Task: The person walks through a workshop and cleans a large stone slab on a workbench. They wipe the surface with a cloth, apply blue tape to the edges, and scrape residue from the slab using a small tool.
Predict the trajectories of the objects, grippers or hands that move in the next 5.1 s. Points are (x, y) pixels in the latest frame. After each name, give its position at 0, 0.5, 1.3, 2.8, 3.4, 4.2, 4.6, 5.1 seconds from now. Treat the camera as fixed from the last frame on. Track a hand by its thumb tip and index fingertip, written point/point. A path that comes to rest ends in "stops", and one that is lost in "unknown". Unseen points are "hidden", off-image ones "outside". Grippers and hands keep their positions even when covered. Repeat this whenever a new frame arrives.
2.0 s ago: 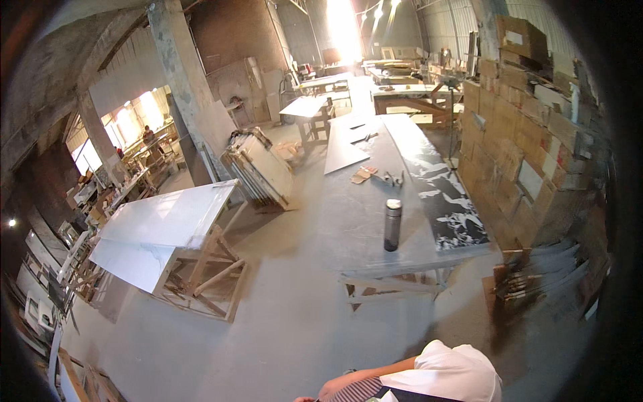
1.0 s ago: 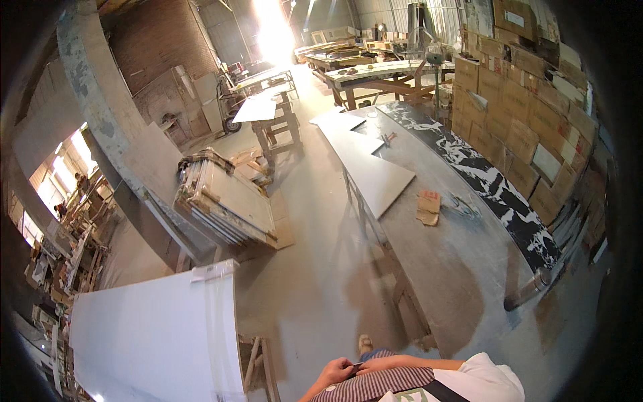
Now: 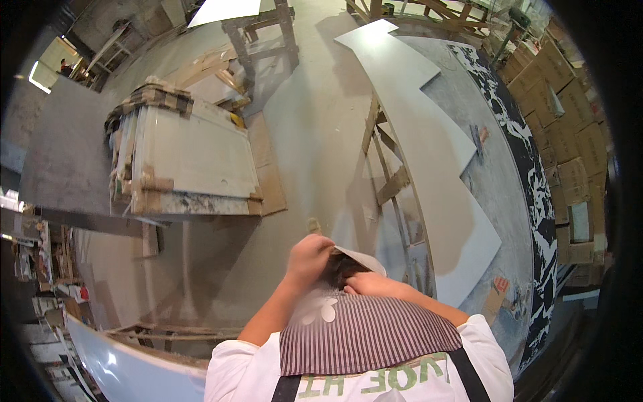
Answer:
left hand: (328, 247)/(328, 243) (286, 135)/(286, 132) (301, 60)/(303, 59) (309, 130)/(316, 133) (325, 264)/(329, 263) outside outside outside
right hand: (342, 287)/(350, 288) (313, 175)/(318, 173) (315, 77)/(311, 81) (306, 118)/(311, 121) (308, 269)/(313, 265) outside outside outside

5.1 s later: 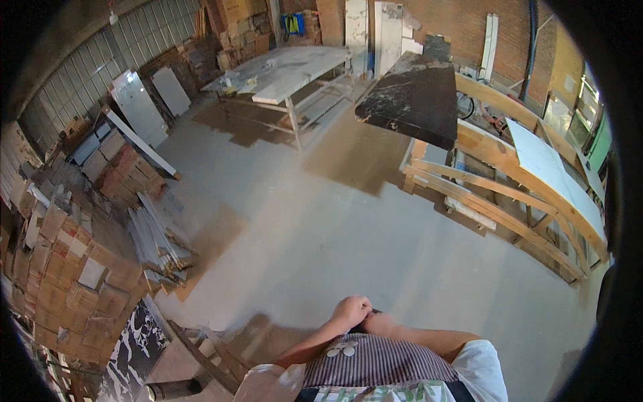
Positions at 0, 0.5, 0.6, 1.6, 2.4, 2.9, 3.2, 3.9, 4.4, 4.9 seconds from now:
left hand: (369, 308)/(369, 307) (312, 216)/(309, 218) (306, 205)/(303, 207) (274, 136)/(274, 136) (285, 115)/(285, 115) (282, 122)/(285, 124) (282, 120)/(286, 123) (282, 126)/(290, 127) stops
right hand: (366, 329)/(367, 326) (330, 237)/(329, 236) (325, 225)/(324, 224) (276, 155)/(277, 156) (282, 133)/(285, 134) (282, 124)/(283, 123) (275, 125)/(278, 128) (276, 128)/(275, 132) (274, 131)/(275, 136) (278, 127)/(282, 130)

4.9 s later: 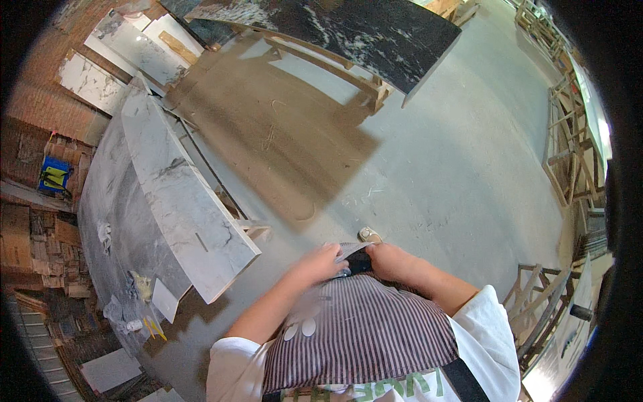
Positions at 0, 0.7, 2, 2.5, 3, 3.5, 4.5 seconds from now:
small folded blue-white sandpaper piece: hidden hidden (289, 277) (260, 285) (258, 251) (209, 314) (262, 245)
left hand: (333, 264)/(337, 254) (331, 247)/(333, 240) (285, 288)/(284, 288) (217, 268)/(215, 266) (190, 231)/(180, 219) (189, 228)/(179, 217) (186, 228)/(178, 216)
right hand: (370, 268)/(370, 260) (351, 259)/(343, 249) (290, 272)/(284, 254) (262, 285)/(265, 287) (256, 253)/(259, 261) (208, 308)/(216, 310) (254, 249)/(257, 255)

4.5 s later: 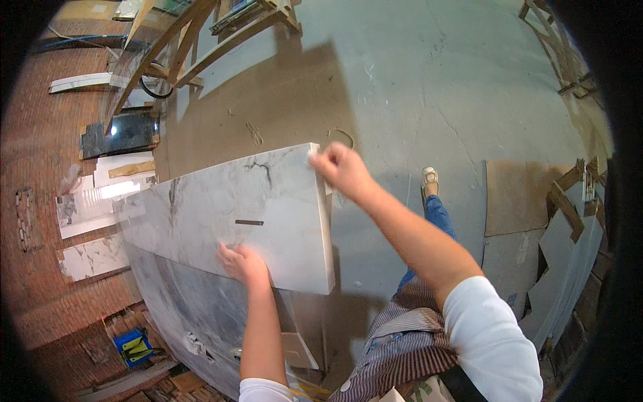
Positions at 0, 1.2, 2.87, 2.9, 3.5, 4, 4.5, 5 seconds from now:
small folded blue-white sandpaper piece: (313, 155) (317, 172) (329, 170) (328, 170) (330, 165) (317, 142) (300, 171) (218, 185)
left hand: (236, 248)/(220, 245) (245, 268)/(227, 262) (244, 269)/(226, 264) (244, 270)/(226, 265) (244, 271)/(226, 266) (246, 273)/(228, 266) (256, 270)/(235, 263) (256, 271)/(243, 272)
right hand: (308, 167)/(322, 176) (317, 159)/(327, 177) (325, 159)/(330, 180) (324, 157)/(331, 178) (327, 162)/(336, 174) (318, 130)/(326, 138) (295, 171)/(306, 166) (218, 185)/(232, 176)

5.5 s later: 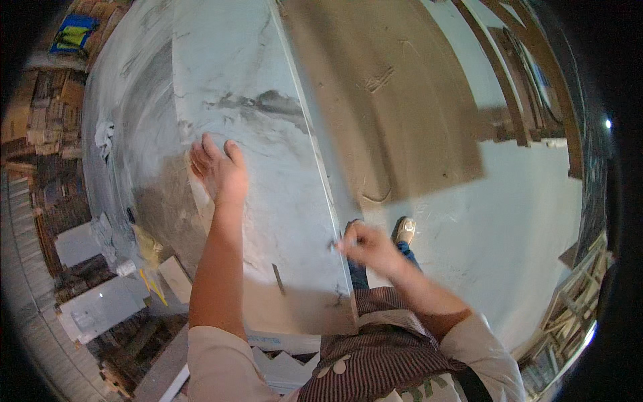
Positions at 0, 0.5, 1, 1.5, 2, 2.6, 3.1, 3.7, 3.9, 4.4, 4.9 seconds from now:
small folded blue-white sandpaper piece: (335, 245) (335, 250) (334, 239) (322, 181) (313, 131) (273, 15) outside outside outside outside outside
left hand: (230, 140)/(203, 132) (232, 142)/(205, 135) (232, 147)/(206, 139) (226, 129)/(199, 122) (221, 69)/(195, 69) (217, 17)/(196, 17) outside stops
right hand: (337, 240)/(342, 243) (337, 243)/(343, 241) (334, 227)/(339, 225) (320, 170)/(329, 168) (309, 118)/(319, 117) (289, 69)/(300, 70) outside outside outside outside outside

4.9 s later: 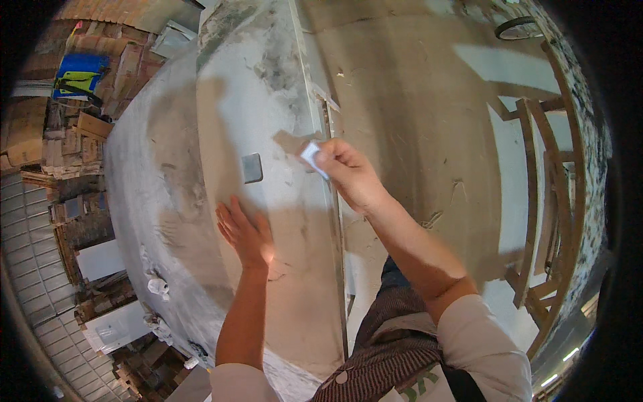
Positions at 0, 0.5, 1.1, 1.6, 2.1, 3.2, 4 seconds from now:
small folded blue-white sandpaper piece: (313, 158) (317, 186) (321, 214) (328, 229) (315, 161) (296, 240) hidden
right hand: (323, 149)/(317, 152) (362, 304)/(355, 305) (322, 215)/(330, 215) (322, 219)/(333, 222) (319, 174)/(330, 183) (308, 235)/(306, 231) (362, 231)/(359, 236)

